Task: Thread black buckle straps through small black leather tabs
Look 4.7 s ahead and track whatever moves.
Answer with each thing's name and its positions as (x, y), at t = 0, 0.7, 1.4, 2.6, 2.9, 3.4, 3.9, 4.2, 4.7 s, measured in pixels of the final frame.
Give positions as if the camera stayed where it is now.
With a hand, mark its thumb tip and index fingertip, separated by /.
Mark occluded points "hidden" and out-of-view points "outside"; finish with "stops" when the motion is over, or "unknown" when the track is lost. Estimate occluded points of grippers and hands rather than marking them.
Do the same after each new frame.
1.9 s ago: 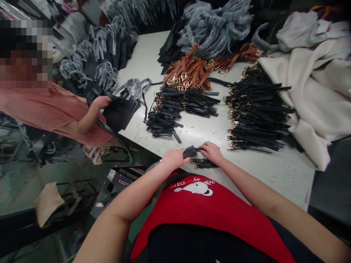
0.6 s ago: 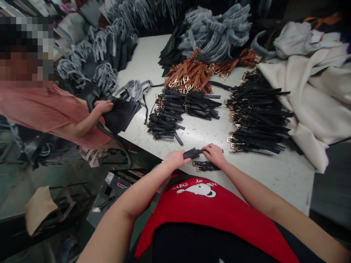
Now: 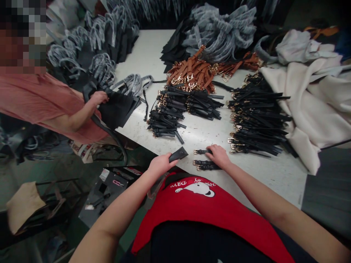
flat black hose nozzle: (178, 154) (181, 168) (181, 165) (170, 151) (161, 153) (164, 153) (182, 156) (195, 153) (197, 155)
small bunch of black buckle straps: (206, 165) (211, 161) (269, 122) hidden hidden hidden hidden hidden hidden
black buckle strap: hidden hidden hidden hidden (197, 94) (198, 136) (204, 154) (208, 155) (207, 156)
left hand: (178, 162)/(172, 159) (179, 178)/(175, 172) (179, 176)/(175, 169) (165, 160)/(165, 154) (157, 163)/(158, 156) (160, 162)/(160, 156) (178, 164)/(175, 159) (194, 161)/(188, 155) (198, 161)/(192, 156)
right hand: (207, 154)/(207, 150) (222, 164)/(221, 164) (278, 120)/(280, 123) (213, 102)/(212, 95) (193, 96)/(197, 95) (203, 134)/(202, 136) (208, 155)/(207, 150) (206, 157)/(203, 154) (205, 157)/(203, 153)

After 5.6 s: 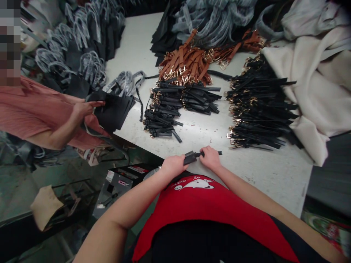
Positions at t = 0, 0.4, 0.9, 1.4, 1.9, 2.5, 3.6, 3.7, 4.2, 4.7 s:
flat black hose nozzle: (189, 158) (189, 158) (190, 157) (191, 157) (196, 156) (192, 157) (191, 166) (191, 166) (194, 164) (198, 161)
black buckle strap: (204, 153) (204, 154) (204, 154) (204, 154) (205, 154) (203, 156) (206, 161) stops
left hand: (188, 165)/(182, 160) (188, 166)/(183, 161) (189, 165)/(183, 160) (189, 164)/(184, 159) (197, 162)/(192, 156) (189, 165)/(183, 160) (190, 175)/(184, 169) (190, 174)/(185, 168) (194, 172)/(187, 166) (197, 169)/(190, 163)
right hand: (200, 155)/(201, 152) (202, 157)/(199, 154) (202, 157)/(200, 156) (206, 156)/(203, 152) (207, 156)/(205, 153) (209, 157)/(207, 156) (204, 163)/(201, 160) (203, 163)/(201, 161) (206, 163)/(203, 159) (206, 162)/(202, 157)

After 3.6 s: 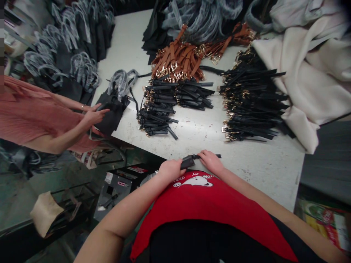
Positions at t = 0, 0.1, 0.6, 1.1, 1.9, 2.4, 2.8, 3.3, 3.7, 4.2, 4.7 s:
flat black hose nozzle: (187, 162) (187, 162) (190, 160) (194, 157) (190, 158) (183, 154) (180, 153) (172, 149) (168, 147) (172, 152) (173, 158)
black buckle strap: (202, 156) (203, 156) (203, 155) (204, 155) (204, 155) (205, 152) (242, 148) (245, 147) stops
heap of black clasp straps: (194, 95) (194, 95) (194, 95) (194, 95) (194, 95) (194, 95) (194, 95) (194, 95) (190, 100) (192, 106) (194, 105)
left hand: (187, 170)/(181, 165) (186, 170)/(181, 165) (190, 167)/(184, 162) (193, 164)/(186, 159) (187, 167)/(181, 162) (182, 161)/(178, 157) (178, 161)/(176, 157) (169, 157)/(168, 153) (166, 155)/(166, 151) (167, 162)/(167, 155) (170, 171)/(168, 163)
right hand: (200, 159)/(198, 156) (200, 159)/(198, 156) (202, 158)/(199, 154) (203, 158)/(199, 153) (204, 157)/(199, 155) (211, 157)/(212, 154) (247, 150)/(247, 147) (185, 98)/(184, 88) (188, 94)/(188, 83) (195, 117)/(191, 108) (192, 123)/(191, 117)

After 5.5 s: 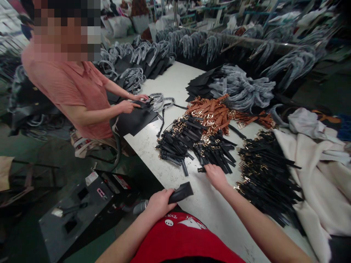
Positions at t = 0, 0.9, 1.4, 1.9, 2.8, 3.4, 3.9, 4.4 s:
flat black hose nozzle: (181, 193) (181, 199) (184, 203) (187, 205) (194, 202) (201, 194) (209, 195) (208, 196)
black buckle strap: (204, 169) (206, 192) (209, 194) stops
left hand: (175, 205)/(175, 195) (176, 211)/(175, 200) (179, 216)/(177, 203) (182, 217)/(180, 205) (190, 214)/(186, 202) (197, 204)/(192, 194) (207, 202)/(202, 193) (204, 203)/(199, 193)
right hand: (208, 172)/(206, 171) (198, 190)/(198, 185) (203, 193)/(200, 186) (206, 194)/(203, 187) (206, 196)/(204, 191) (208, 196)/(206, 190) (214, 197)/(211, 194) (215, 197)/(211, 194)

